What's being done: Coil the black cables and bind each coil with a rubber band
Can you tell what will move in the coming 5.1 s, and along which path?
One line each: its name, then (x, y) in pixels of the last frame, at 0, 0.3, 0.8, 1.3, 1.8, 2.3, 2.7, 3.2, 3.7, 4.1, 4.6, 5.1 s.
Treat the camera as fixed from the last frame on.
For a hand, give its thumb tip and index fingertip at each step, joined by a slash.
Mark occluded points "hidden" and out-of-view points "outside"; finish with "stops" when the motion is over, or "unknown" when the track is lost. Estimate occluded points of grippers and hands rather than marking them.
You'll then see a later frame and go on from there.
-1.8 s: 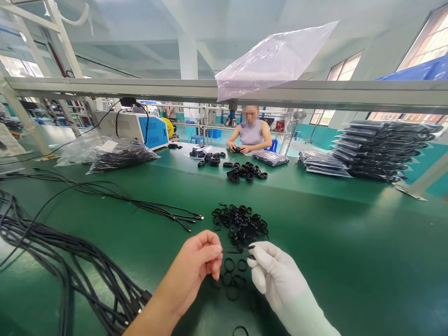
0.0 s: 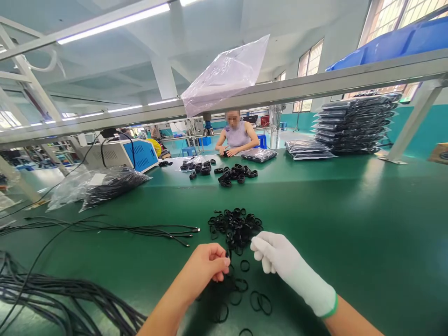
black rubber band: (230, 258) (236, 259) (236, 269) (237, 266) (212, 270) hidden hidden hidden hidden hidden hidden hidden
black rubber band: hidden hidden hidden hidden hidden (229, 239) (231, 247) (174, 266) stops
black rubber band: hidden hidden hidden hidden hidden hidden (253, 244) (245, 254) (239, 256) (242, 256) (195, 229) hidden
left hand: (231, 261)/(224, 264) (242, 269)/(237, 270) (229, 263)/(233, 271) (225, 262)/(232, 268) (201, 268)/(202, 277) (225, 243)/(228, 246) (236, 248)/(237, 253) (240, 261)/(241, 261) (233, 256)/(231, 258) (234, 259)/(240, 260) (197, 228)/(199, 232) (229, 256)/(232, 260)
right hand: (253, 241)/(256, 252) (241, 264)/(236, 257) (242, 269)/(242, 275) (248, 266)/(245, 267) (266, 242)/(262, 244) (252, 248)/(245, 248) (250, 241)/(250, 246) (243, 251)/(248, 265) (241, 255)/(246, 263) (242, 254)/(246, 264) (255, 237)/(257, 247) (261, 243)/(269, 259)

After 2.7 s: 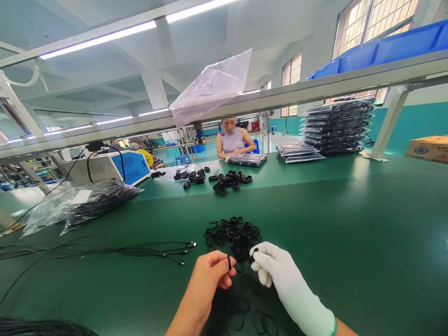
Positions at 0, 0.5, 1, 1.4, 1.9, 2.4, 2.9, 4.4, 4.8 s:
black rubber band: (230, 262) (168, 290) stops
black rubber band: (253, 255) (245, 267) (239, 270) (243, 270) (191, 244) hidden hidden hidden hidden
black rubber band: hidden hidden hidden hidden hidden hidden (243, 262) (234, 246) (221, 245)
left hand: (235, 261)/(237, 267) (241, 275)/(242, 275) (233, 270)/(231, 274) (234, 274)/(240, 275) (192, 243)/(195, 247) (229, 271)/(232, 274) (237, 255)/(237, 264) (238, 244)/(234, 249) (230, 241)/(224, 244)
right hand: (250, 252)/(250, 257) (242, 264)/(249, 279) (241, 270)/(247, 278) (242, 268)/(247, 278) (255, 247)/(258, 259) (262, 253)/(270, 270) (249, 264)/(256, 270) (253, 249)/(244, 248) (251, 255)/(250, 253)

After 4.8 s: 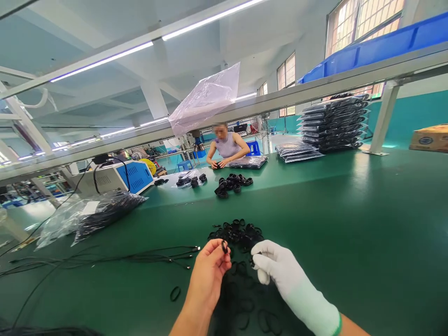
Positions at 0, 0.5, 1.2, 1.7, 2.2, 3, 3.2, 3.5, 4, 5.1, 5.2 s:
black rubber band: (225, 247) (235, 268) (243, 269) (243, 272) (199, 260) hidden hidden hidden hidden hidden hidden
black rubber band: hidden hidden (245, 270) (245, 274) (265, 250) hidden hidden hidden hidden hidden hidden
black rubber band: hidden hidden hidden hidden hidden (251, 253) (249, 255) (219, 245) hidden hidden hidden
black rubber band: hidden hidden hidden hidden hidden hidden hidden (252, 253) (250, 255) (261, 245) (259, 246)
left hand: (232, 243)/(227, 246) (243, 267)/(232, 263) (239, 270)/(239, 271) (237, 275)/(243, 283) (204, 268)/(206, 276) (253, 250)/(251, 254) (254, 251)/(248, 258) (232, 240)/(226, 247) (234, 251)/(242, 252) (223, 250)/(222, 257) (221, 260)/(218, 267)
right hand: (254, 255)/(253, 254) (261, 261)/(254, 255) (249, 277)/(252, 278) (252, 277)/(253, 283) (267, 254)/(271, 259) (267, 249)/(277, 259) (256, 254)/(255, 255) (256, 251)/(261, 261) (257, 244)/(265, 259) (261, 245)/(257, 248) (262, 246)/(258, 250)

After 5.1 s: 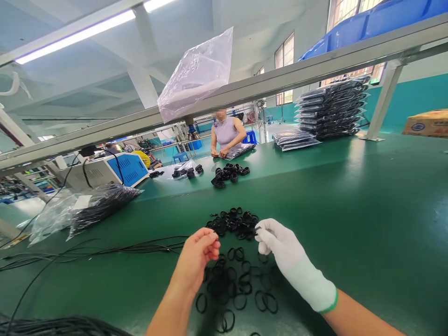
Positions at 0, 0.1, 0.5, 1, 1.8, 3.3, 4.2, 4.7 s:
black cable: (126, 246) (126, 246) (126, 246) (126, 246) (126, 246) (126, 246) (126, 246) (135, 256)
left hand: (220, 238)/(219, 245) (218, 248)/(216, 254) (231, 247)/(235, 251) (210, 233)/(214, 233) (213, 256)/(215, 258) (225, 237)/(228, 240) (123, 284)/(119, 281) (155, 251)/(154, 245)
right hand: (258, 231)/(253, 234) (259, 232)/(255, 237) (259, 242)/(248, 240) (258, 241)/(249, 240) (227, 234)/(224, 236) (233, 232)/(235, 243) unknown

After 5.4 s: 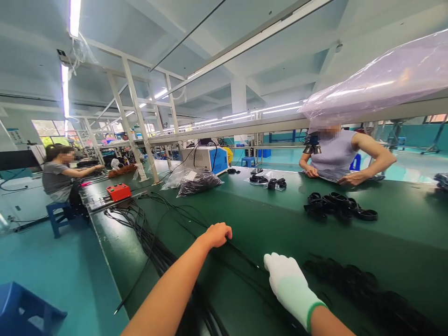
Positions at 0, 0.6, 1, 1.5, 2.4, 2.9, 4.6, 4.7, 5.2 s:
black cable: (222, 240) (229, 245) (232, 232) outside outside hidden hidden hidden hidden
right hand: (280, 276)/(269, 270) (285, 271)/(275, 267) (303, 265)/(297, 266) outside unknown

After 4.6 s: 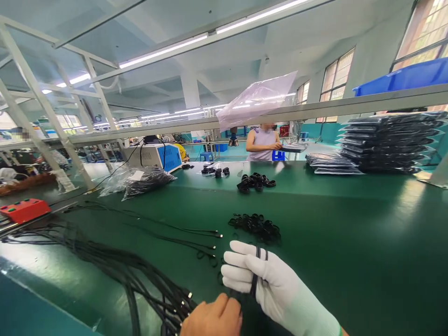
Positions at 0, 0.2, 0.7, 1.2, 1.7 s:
black cable: (255, 278) (250, 304) (242, 314) outside (250, 329)
right hand: (246, 257)/(247, 259) (235, 291)/(222, 287) (240, 311)/(236, 301) outside unknown

